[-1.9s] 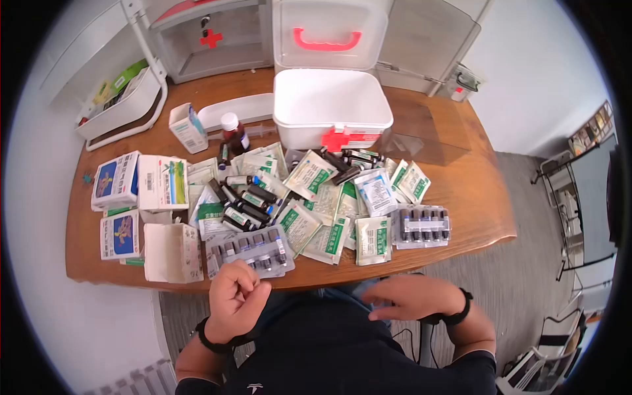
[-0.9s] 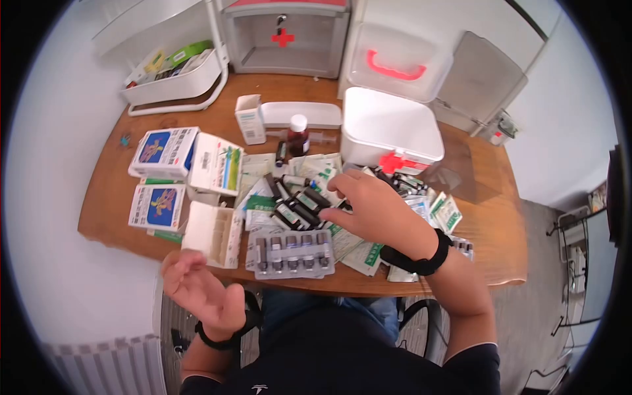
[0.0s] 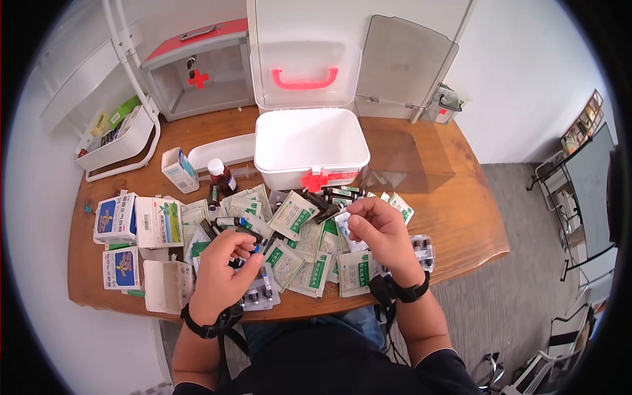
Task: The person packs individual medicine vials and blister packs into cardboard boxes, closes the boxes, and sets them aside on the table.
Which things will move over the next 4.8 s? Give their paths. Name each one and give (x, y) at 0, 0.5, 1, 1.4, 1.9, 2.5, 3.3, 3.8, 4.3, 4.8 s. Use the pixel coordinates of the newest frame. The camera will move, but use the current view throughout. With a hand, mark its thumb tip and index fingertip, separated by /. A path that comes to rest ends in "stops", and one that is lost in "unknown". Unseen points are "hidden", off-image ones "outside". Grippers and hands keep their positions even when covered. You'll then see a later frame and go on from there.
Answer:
white cardboard vial box with dividers: (169, 285) (169, 285) (170, 287) (151, 306) (320, 313) (315, 288) (313, 303) (306, 300) (309, 292) (310, 304)
dark vial with navy cap: (327, 214) (327, 214) (327, 214) (323, 212) (347, 319) (284, 314) (292, 306) stops
dark vial with navy cap: (315, 200) (315, 200) (315, 200) (315, 200) (315, 200) (315, 200) (316, 206) (293, 308) (294, 306) (303, 305)
left hand: (259, 258)/(252, 243) (224, 275)/(212, 255) (183, 304)/(147, 297) (166, 321)/(133, 321) (303, 327)/(295, 309) (298, 324)/(288, 297) (284, 319)/(282, 305) (279, 316)/(281, 304) (281, 315)/(282, 306) (218, 268)/(217, 258)
right hand: (350, 220)/(346, 211) (347, 222)/(345, 211) (340, 220)/(331, 205) (334, 215)/(331, 204) (362, 315)/(358, 297) (308, 318)/(297, 311) (320, 218)/(306, 183) (317, 317)/(308, 309) (317, 317)/(306, 310) (345, 211)/(344, 199)

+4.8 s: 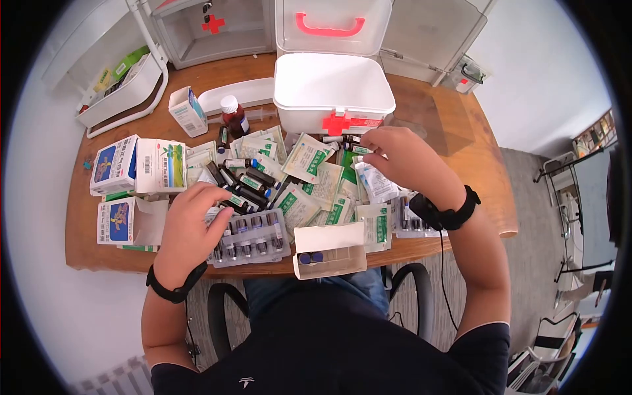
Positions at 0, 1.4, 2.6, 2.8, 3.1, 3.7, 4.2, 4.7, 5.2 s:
white cardboard vial box with dividers: (330, 253) (330, 253) (356, 253) (334, 255) stops
dark vial with navy cap: (359, 150) (348, 254) (333, 255) stops
dark vial with navy cap: hidden (231, 193) (326, 244) (344, 253) stops
dark vial with navy cap: (253, 184) (253, 184) (253, 184) (257, 182) (264, 180) (344, 233) (350, 241) (355, 247) (359, 252)
dark vial with bright blue cap: (240, 163) (240, 163) (240, 163) (240, 163) (246, 164) (256, 167) (255, 167) (256, 167) (263, 172)
left hand: (224, 211)/(224, 200) (227, 205)/(233, 190) (337, 266)/(351, 254) (290, 226)/(291, 216) (241, 192)/(245, 179) (245, 192)/(256, 182) (245, 192)/(257, 183) (245, 192)/(257, 183) (254, 192)/(264, 168)
right hand: (368, 157)/(368, 145) (356, 263)/(346, 245) (377, 233)/(379, 222) (360, 204)/(358, 191) (282, 195)/(286, 177) (367, 230)/(371, 218) (366, 263)/(369, 255) (361, 267)/(369, 257) (361, 265)/(365, 249)

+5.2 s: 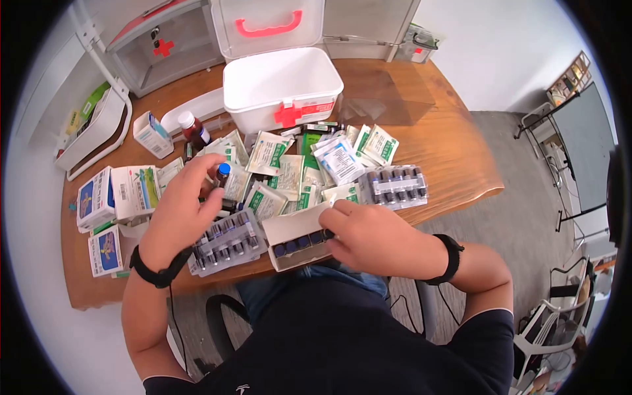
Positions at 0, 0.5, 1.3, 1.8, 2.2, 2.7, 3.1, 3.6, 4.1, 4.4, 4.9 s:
dark vial with bright blue cap: (222, 175) (291, 257) (286, 263) stops
dark vial with navy cap: hidden (222, 204) (222, 204) (227, 204) (229, 203) (232, 179) (292, 250) (295, 257) stops
dark vial with navy cap: hidden (205, 217) (205, 217) hidden hidden hidden hidden (205, 217) (184, 197) (286, 254) (306, 257)
left hand: (217, 195)/(221, 171) (283, 268)/(295, 250) (278, 275)/(287, 266) (216, 207)/(222, 196) (219, 209)/(222, 199) (218, 194)/(224, 178) (253, 250)/(256, 229) (194, 219)/(198, 205) (175, 210)/(180, 196) (264, 262)/(269, 242) (215, 215)/(222, 204)
right hand: (333, 246)/(333, 230) (337, 240)/(340, 229) (338, 245)/(338, 233) (335, 245)/(335, 225) (336, 236)/(334, 211) (317, 233)/(307, 195) (306, 266)/(293, 243) (303, 274)/(299, 266) (318, 243)/(307, 216) (312, 273)/(294, 246) (317, 266)/(320, 257)

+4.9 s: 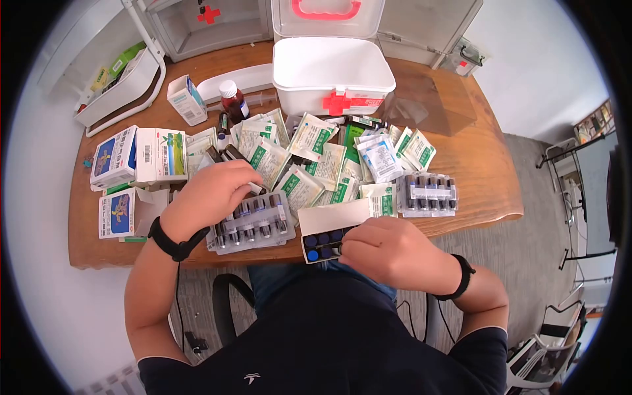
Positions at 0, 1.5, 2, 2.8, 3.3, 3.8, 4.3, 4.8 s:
white cardboard vial box with dividers: (332, 231) (335, 233) (338, 233) (355, 219) (341, 231) (342, 242) (340, 244) (339, 246)
dark vial with navy cap: (255, 188) (352, 246) (353, 245) (353, 245) (353, 245) hidden hidden hidden
dark vial with bright blue cap: (235, 154) (235, 154) (245, 165) (369, 245) (370, 241) hidden hidden hidden
left hand: (246, 193)/(256, 182) (276, 230)/(273, 211) (241, 173)/(247, 158) (360, 256)/(375, 242) (281, 247)/(285, 229) (302, 254)/(316, 237) (312, 268)/(315, 257) (316, 269)/(320, 257)
right hand: (349, 261)/(355, 253) (362, 261)/(366, 250) (376, 245)/(378, 229) (389, 246)/(388, 228) (387, 241)/(387, 225) (371, 254)/(366, 233) (367, 255)/(365, 246) (373, 261)/(365, 252)

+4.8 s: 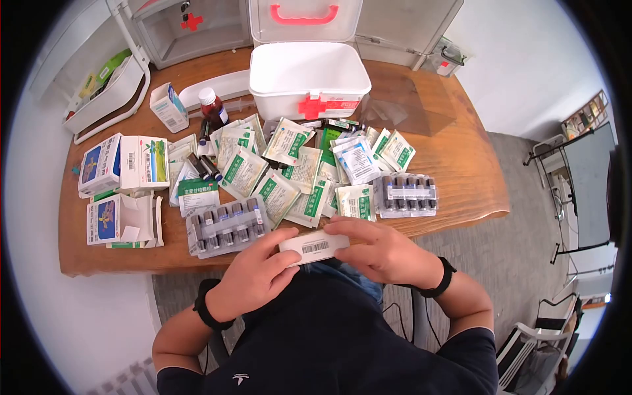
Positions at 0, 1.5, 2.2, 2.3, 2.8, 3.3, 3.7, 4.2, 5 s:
white cardboard vial box with dividers: (314, 248) (351, 200) (371, 62) stops
white medicine box with green landscape print: (144, 163) (144, 163) (144, 163) (144, 163) (144, 163) (144, 163) (146, 155) (175, 141) (181, 149)
left hand: (294, 271)/(296, 259) (328, 223)/(335, 171) (274, 271)/(255, 196) (278, 280)/(262, 209) (210, 241)/(204, 219) (112, 217)/(96, 200) (115, 178)/(132, 152) (145, 144)/(166, 116) (201, 190)/(147, 110)
right hand: (349, 262)/(340, 253) (377, 217)/(383, 189) (366, 62)/(375, 71) (362, 65)/(371, 71) (307, 141)/(309, 124) (248, 190)/(240, 167) (235, 189)/(229, 168) (231, 175)/(224, 142) (195, 141)/(214, 111)

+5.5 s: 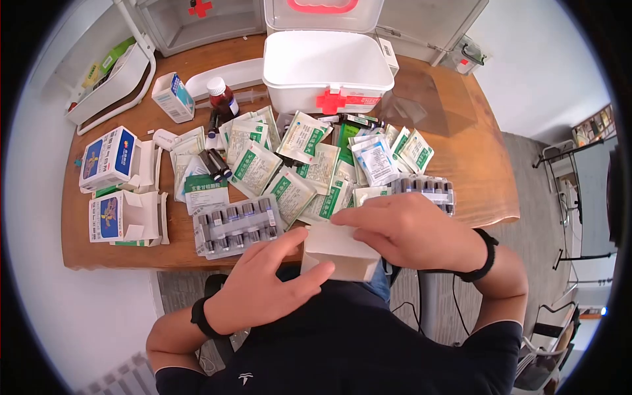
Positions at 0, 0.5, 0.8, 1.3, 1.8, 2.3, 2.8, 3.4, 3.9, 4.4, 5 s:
white medicine box with green landscape print: (340, 255) (322, 231) (324, 237) (326, 254) (326, 254) (326, 254) (321, 223) stops
dark vial with green and white label: (357, 121) (357, 121) (349, 120) (349, 120) (360, 265) (332, 247) hidden hidden hidden hidden hidden
dark vial with navy cap: (220, 164) (220, 164) (220, 164) (221, 171) (214, 160) (314, 249) (310, 246) (307, 243) (303, 257) hidden hidden
left hand: (319, 299)/(327, 256) (298, 273)/(288, 261) (298, 276)/(291, 263) (202, 170)/(217, 162) (199, 166)/(206, 150) (303, 262)/(319, 243) (304, 257)/(301, 247) (304, 264)/(296, 248) (294, 266)/(289, 246) (299, 260)/(299, 250) (293, 260)/(295, 252)
right hand: (361, 235)/(340, 220) (338, 179)/(333, 165) (361, 131)/(361, 124) (367, 126)/(362, 121) (386, 259)/(358, 239) (354, 255)/(350, 247) (337, 259)/(323, 249) (329, 260)/(326, 254) (327, 259)/(324, 253) (324, 257)/(321, 249) (327, 254)/(325, 249)

